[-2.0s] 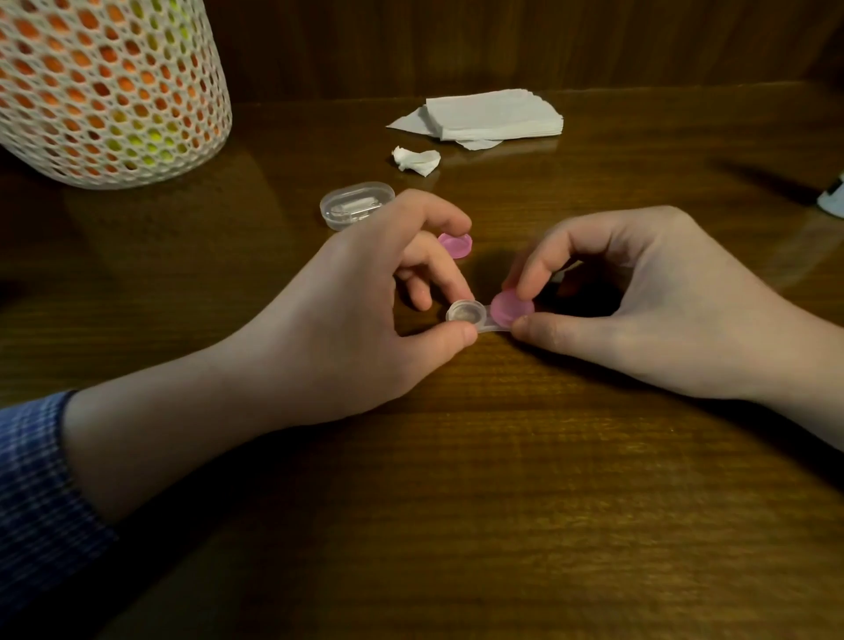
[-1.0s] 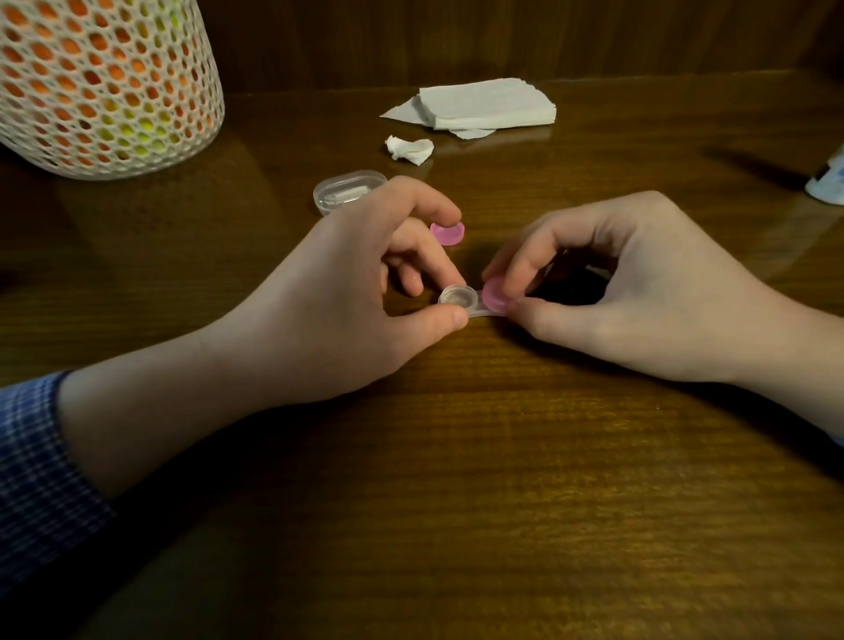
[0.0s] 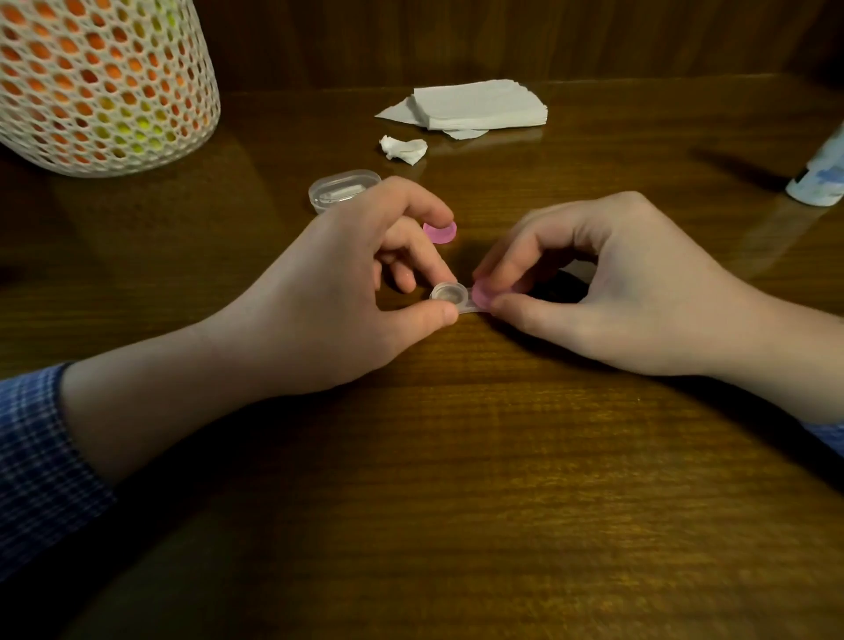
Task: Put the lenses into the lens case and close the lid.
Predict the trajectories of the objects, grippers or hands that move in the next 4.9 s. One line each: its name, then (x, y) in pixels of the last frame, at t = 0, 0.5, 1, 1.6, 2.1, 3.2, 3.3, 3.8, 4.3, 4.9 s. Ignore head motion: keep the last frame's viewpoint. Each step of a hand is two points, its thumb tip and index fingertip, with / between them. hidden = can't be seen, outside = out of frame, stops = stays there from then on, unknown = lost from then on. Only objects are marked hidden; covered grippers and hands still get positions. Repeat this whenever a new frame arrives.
clear twin-well lens case base: (467, 300) (467, 299) (466, 298) (467, 299) (466, 299) (465, 298) (464, 297) (468, 298) (457, 313) (461, 310)
pink lens case cap: (487, 294) (487, 294) (482, 289) (483, 292) (483, 293) (485, 290) (486, 288) (486, 285) (466, 291) (439, 294)
left hand: (467, 312)/(464, 217) (466, 310)/(463, 215) (467, 307)/(465, 226) (462, 311)/(458, 237) (459, 314)/(459, 235) (457, 311)/(459, 237) (458, 312)/(463, 233) (456, 334)/(467, 229) (425, 321)/(456, 232) (459, 313)/(464, 216)
right hand: (485, 311)/(478, 302) (483, 312)/(478, 298) (467, 314)/(481, 304) (475, 317)/(480, 303) (481, 315)/(483, 300) (474, 311)/(515, 297) (474, 309)/(503, 290) (480, 303)/(491, 265) (502, 320)/(484, 289) (452, 334)/(450, 248)

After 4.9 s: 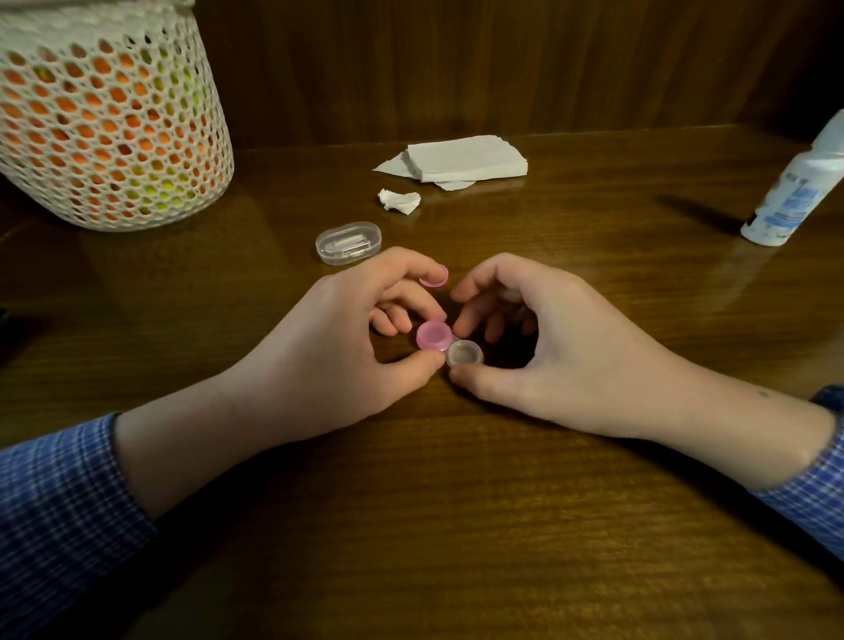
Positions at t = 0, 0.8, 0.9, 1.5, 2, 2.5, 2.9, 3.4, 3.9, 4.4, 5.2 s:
pink lens case cap: (434, 278) (434, 278) (434, 278) (505, 269) (463, 326) (461, 337) stops
left hand: (451, 352)/(454, 267) (437, 360)/(437, 290) (437, 361)/(439, 299) (392, 279)/(403, 298) (436, 351)/(449, 327) (434, 349)/(448, 334) (429, 348)/(449, 338) (429, 348)/(447, 337) (431, 348)/(448, 337) stops
right hand: (445, 371)/(442, 295) (427, 281)/(425, 232) (417, 290)/(401, 246) (505, 289)/(496, 264) (461, 347)/(464, 330) (459, 356)/(451, 335) (458, 352)/(451, 336) (463, 353)/(451, 337) (457, 352)/(453, 339) (465, 354)/(450, 338) (463, 356)/(447, 346)

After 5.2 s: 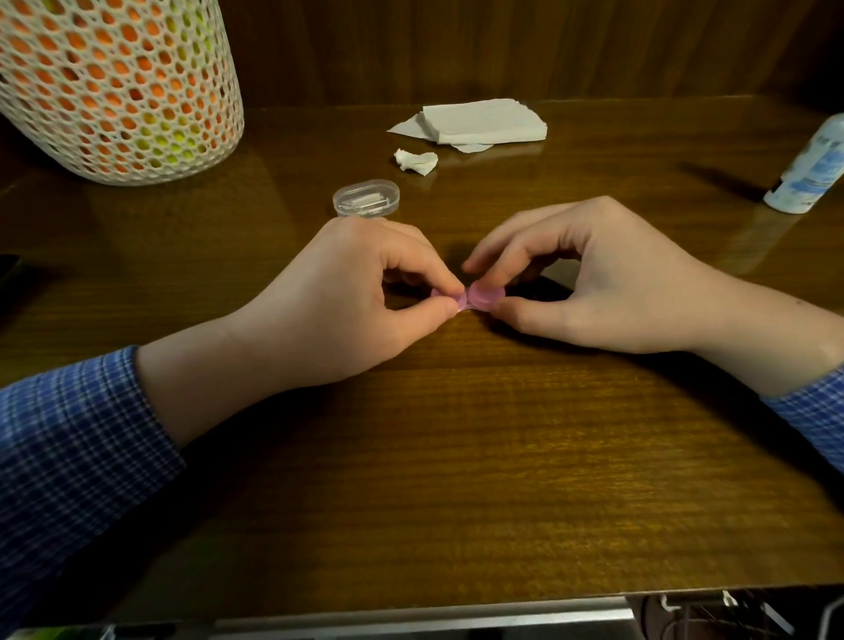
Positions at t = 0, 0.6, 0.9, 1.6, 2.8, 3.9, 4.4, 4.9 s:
clear hinged plastic box: (365, 199) (365, 199) (365, 199) (365, 199) (365, 199) (365, 199) (366, 199) (424, 207)
left hand: (457, 299)/(476, 285) (458, 302)/(475, 285) (455, 301)/(474, 286) (459, 301)/(477, 288) (460, 301)/(476, 289) (456, 290)/(468, 282) (369, 220)/(369, 171) (421, 214)/(423, 181)
right hand: (489, 308)/(471, 299) (483, 308)/(472, 301) (479, 308)/(471, 300) (478, 311)/(468, 300) (479, 310)/(481, 304) (471, 303)/(467, 297) (449, 185)/(440, 178) (441, 206)/(430, 189)

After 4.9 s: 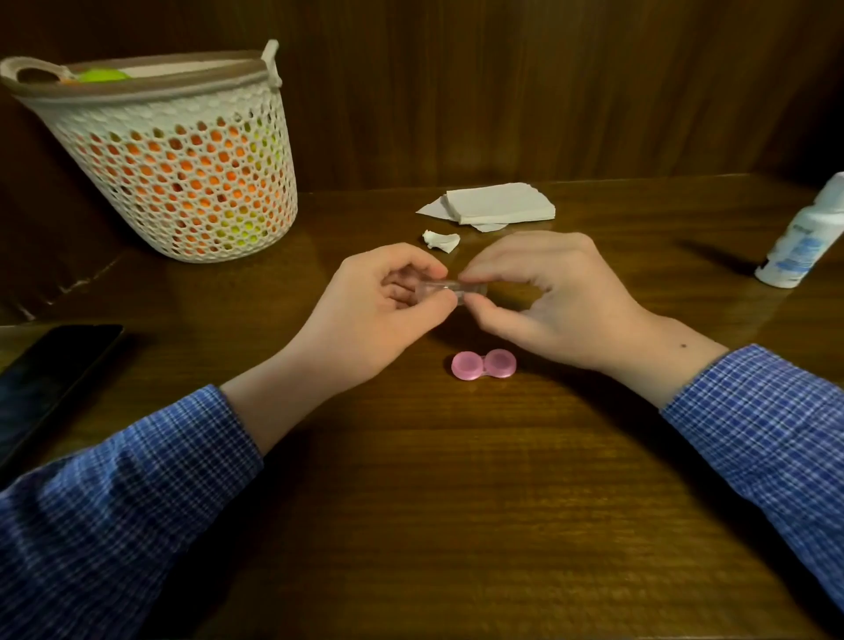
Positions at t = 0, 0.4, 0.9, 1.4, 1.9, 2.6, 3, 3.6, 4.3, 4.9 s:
clear twin-well lens case base: (484, 368) (484, 368) (484, 368) (484, 368) (484, 368) (473, 334) (467, 338) (466, 336) hidden hidden
pink lens case cap: (467, 366) (467, 366) (467, 366) (467, 366) (467, 366) (457, 330) (451, 335) (450, 333) (458, 330) (438, 317)
pink lens case cap: (500, 363) (500, 363) (500, 363) (500, 363) (500, 363) (484, 328) (475, 335) (480, 333) (479, 330) (456, 317)
clear hinged plastic box: (450, 292) (448, 295) (451, 296) (465, 312) (434, 295) (465, 327) (465, 329) (465, 329) (467, 325) (446, 312)
left hand: (447, 297)/(449, 270) (446, 315)/(442, 282) (446, 313)/(443, 271) (442, 338)/(440, 263) (423, 325)/(404, 252) (453, 351)/(443, 270) (457, 354)/(445, 269) (458, 350)/(455, 294) (450, 327)/(461, 321) (429, 311)/(440, 309)
right hand: (464, 292)/(455, 278) (458, 304)/(462, 297) (456, 301)/(459, 291) (489, 251)/(481, 265) (495, 375)/(484, 349) (486, 333)/(468, 321) (477, 335)/(459, 325) (501, 291)/(489, 280) (486, 319)/(470, 315) (457, 319)/(443, 312)

